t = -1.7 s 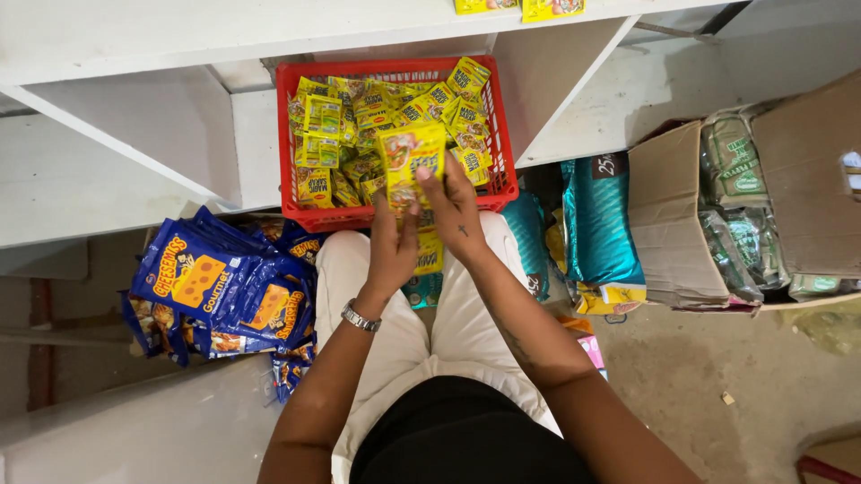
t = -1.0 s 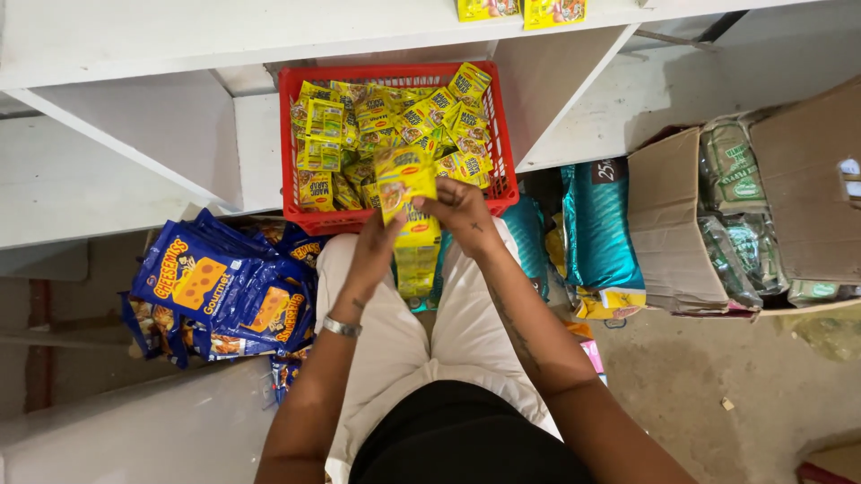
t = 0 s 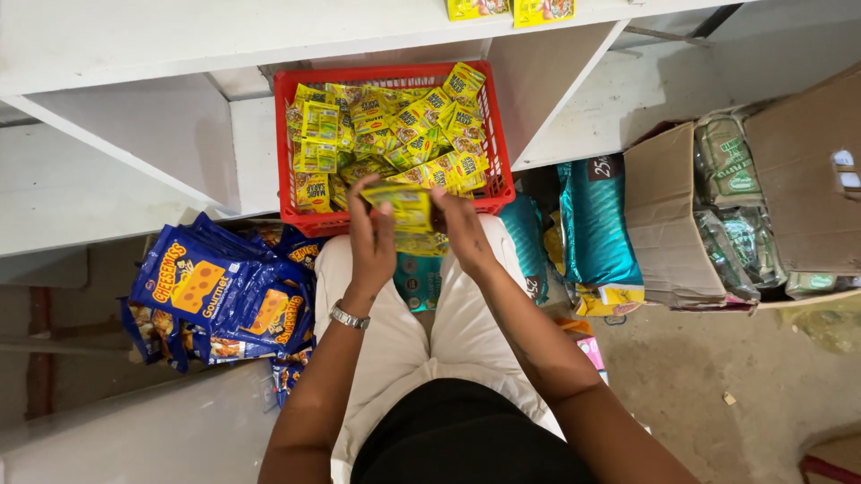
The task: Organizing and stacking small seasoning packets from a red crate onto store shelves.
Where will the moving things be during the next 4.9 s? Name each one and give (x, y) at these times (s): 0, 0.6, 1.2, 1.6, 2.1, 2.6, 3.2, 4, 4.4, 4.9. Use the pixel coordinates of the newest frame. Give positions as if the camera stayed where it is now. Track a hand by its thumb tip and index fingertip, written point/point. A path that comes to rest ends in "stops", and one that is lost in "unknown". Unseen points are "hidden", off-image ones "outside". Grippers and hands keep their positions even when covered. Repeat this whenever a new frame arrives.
yellow Magic Sarap sachet strip: (408, 218) (370, 238) (415, 194) (432, 185) (410, 188) (388, 221) outside outside outside hidden
yellow Magic Sarap sachet strip: (437, 173) (437, 173) (437, 173) (437, 173) (437, 173) (437, 173) (437, 173) (437, 173) (437, 173) (402, 193)
left hand: (389, 206)/(379, 179) (327, 179)/(361, 168) (360, 223)/(367, 249) (387, 237)/(397, 240) (400, 228)/(400, 213) (375, 215)/(338, 176) outside outside outside (349, 141)/(358, 140)
right hand: (443, 190)/(424, 205) (401, 252)/(382, 216) (422, 197)/(411, 188) (440, 185)/(435, 168) (417, 198)/(419, 186) (437, 189)/(408, 189) (410, 227)/(400, 208) (403, 222)/(395, 203) (401, 221)/(394, 200) (410, 204)/(408, 191)

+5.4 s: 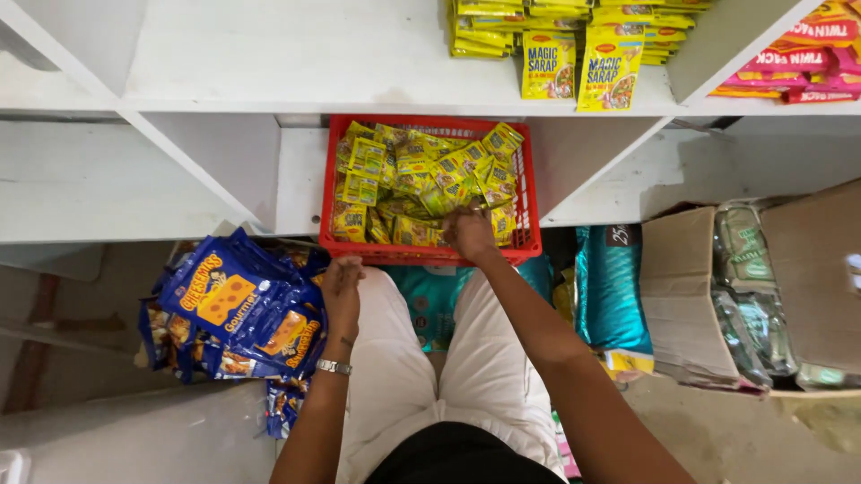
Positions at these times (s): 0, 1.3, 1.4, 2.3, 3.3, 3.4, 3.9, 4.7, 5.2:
yellow Magic Sarap sachet strip: (433, 229) (431, 270) (417, 282) (428, 291) (421, 312) (425, 306) (323, 280) (267, 283) (408, 300)
left hand: (356, 265)/(358, 262) (345, 258)/(349, 235) (345, 255)/(343, 227) (381, 289)/(403, 280) (438, 333)/(436, 274) (444, 336)/(446, 286) (290, 266)/(311, 238) (186, 275)/(197, 253) (383, 285)/(398, 261)
right hand: (446, 233)/(449, 224) (483, 291)/(472, 254) (474, 299)/(464, 260) (440, 316)/(428, 295) (435, 316)/(431, 290) (437, 310)/(432, 287) (419, 334)/(408, 290) (434, 318)/(432, 313) (446, 290)/(440, 299)

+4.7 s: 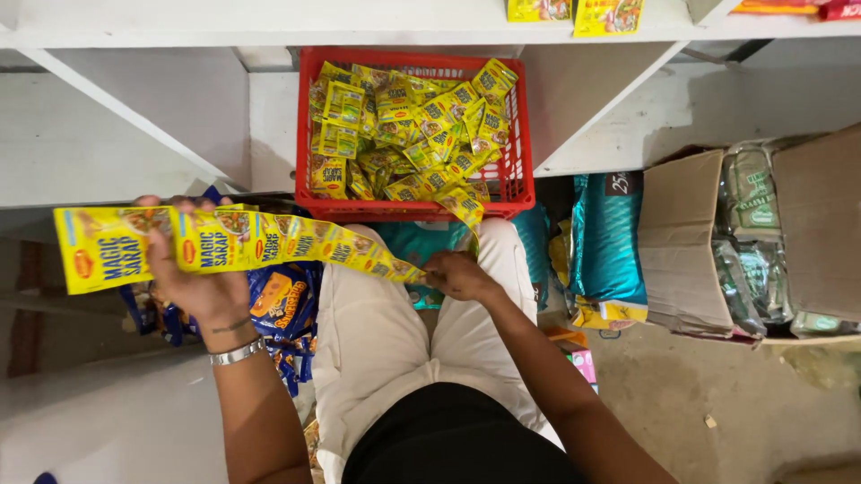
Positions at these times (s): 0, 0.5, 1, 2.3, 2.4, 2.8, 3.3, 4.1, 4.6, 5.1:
yellow Magic Sarap sachet strip: (242, 242) (395, 261) (411, 223) (354, 222) (344, 215) (324, 211) (333, 216) (372, 225) (376, 217) (434, 219)
left hand: (145, 234)/(157, 209) (368, 244)/(386, 219) (437, 265)/(433, 225) (339, 205)/(337, 175) (338, 200)/(332, 170) (307, 194)/(294, 165) (306, 193)/(312, 177) (362, 203)/(368, 189) (388, 207)/(398, 197) (424, 222)/(377, 171)
right hand: (426, 279)/(424, 274) (436, 250)/(429, 259) (430, 204)/(423, 215) (419, 240)/(393, 210) (427, 238)/(402, 219) (426, 244)/(427, 244) (430, 242)/(435, 252) (460, 242)/(422, 232) (417, 261)/(414, 201) (438, 204)/(427, 192)

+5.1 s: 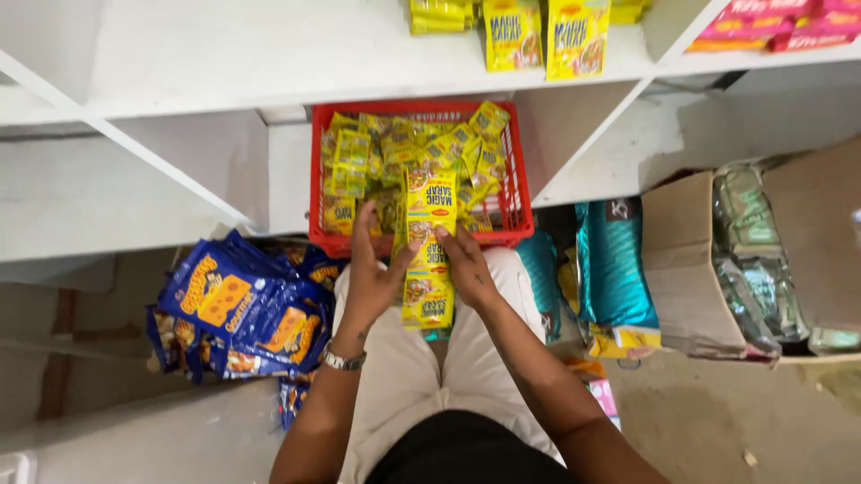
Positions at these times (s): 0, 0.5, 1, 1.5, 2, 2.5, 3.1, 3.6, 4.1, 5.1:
yellow Magic Sarap sachet strip: (429, 246) (371, 167) outside outside outside stops
small yellow Magic Sarap packet: hidden hidden hidden hidden hidden hidden (432, 201) (383, 235) (389, 190) outside
left hand: (422, 249)/(376, 205) (376, 185)/(333, 127) outside outside (362, 16)/outside (344, 222)/(349, 214) (372, 231)/(377, 226) (378, 239)/(397, 235) (384, 202)/(356, 162) outside
right hand: (436, 232)/(426, 222) (434, 143)/(400, 121) (399, 94)/(405, 54) (397, 100)/(405, 62) (407, 135)/(409, 101) (412, 209)/(415, 192) (434, 191)/(436, 190) (398, 232)/(387, 219) (424, 211)/(411, 189) (476, 181)/(472, 169)

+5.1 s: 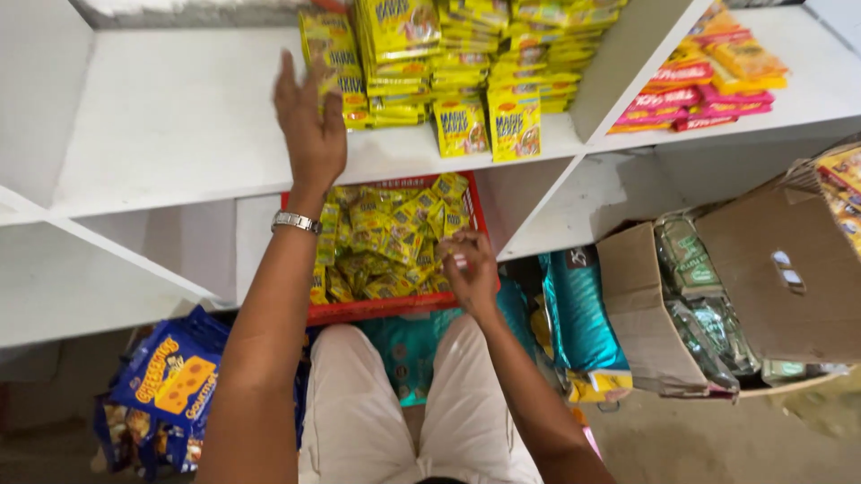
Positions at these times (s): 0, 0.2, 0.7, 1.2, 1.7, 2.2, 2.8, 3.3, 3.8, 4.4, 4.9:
yellow Magic Sarap sachet strip: hidden hidden hidden (408, 243) (438, 263) (454, 252) (410, 298) (405, 312) (363, 324) (367, 332) (410, 342)
left hand: (338, 97)/(323, 62) (329, 93)/(317, 73) (344, 104)/(329, 85) (360, 144)/(347, 128) (420, 276)/(414, 266) (419, 332)/(421, 325) (405, 316)/(403, 299) (411, 323)/(405, 302) (346, 312)/(335, 283) (337, 307)/(339, 296) (392, 315)/(415, 321)
right hand: (448, 255)/(443, 244) (433, 250)/(430, 242) (393, 240)/(386, 216) (421, 257)/(404, 240) (466, 245)/(452, 229) (509, 205)/(504, 192) (418, 296)/(406, 293) (416, 331)/(434, 322) (441, 318)/(428, 300) (405, 381)/(416, 366) (410, 402)/(419, 386)

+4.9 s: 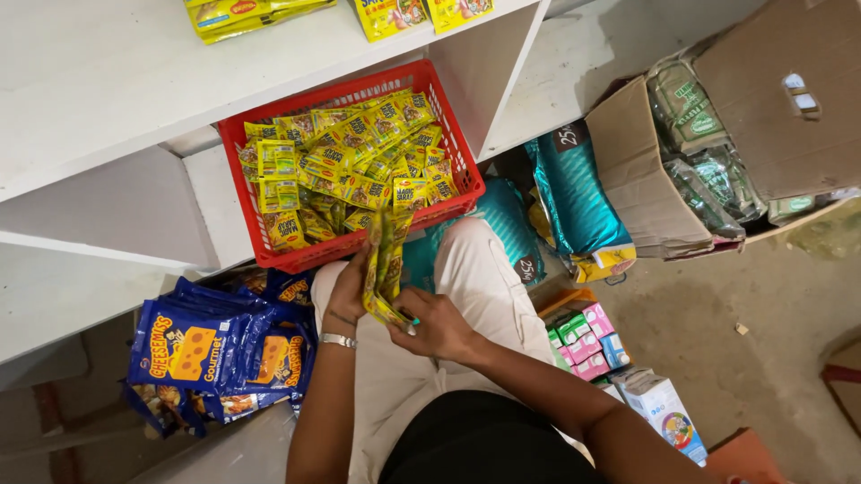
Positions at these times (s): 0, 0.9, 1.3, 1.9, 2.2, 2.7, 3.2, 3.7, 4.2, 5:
yellow Magic Sarap sachet strip: (385, 266) (368, 254) (353, 244) (294, 251) (306, 255) (225, 264) outside outside outside outside
left hand: (364, 242)/(391, 243) (364, 252)/(362, 229) (340, 232)/(315, 207) (241, 252)/(245, 222) (251, 243)/(265, 214) (250, 241)/(210, 214) outside outside outside (237, 92)/(228, 92)
right hand: (390, 326)/(396, 309) (400, 235)/(384, 225) (365, 237)/(359, 210) (370, 293)/(359, 228) (356, 296)/(372, 265) (326, 287)/(299, 222) (258, 123)/(249, 64) (265, 105)/(255, 68) (283, 107)/(261, 68) (365, 218)/(373, 181)

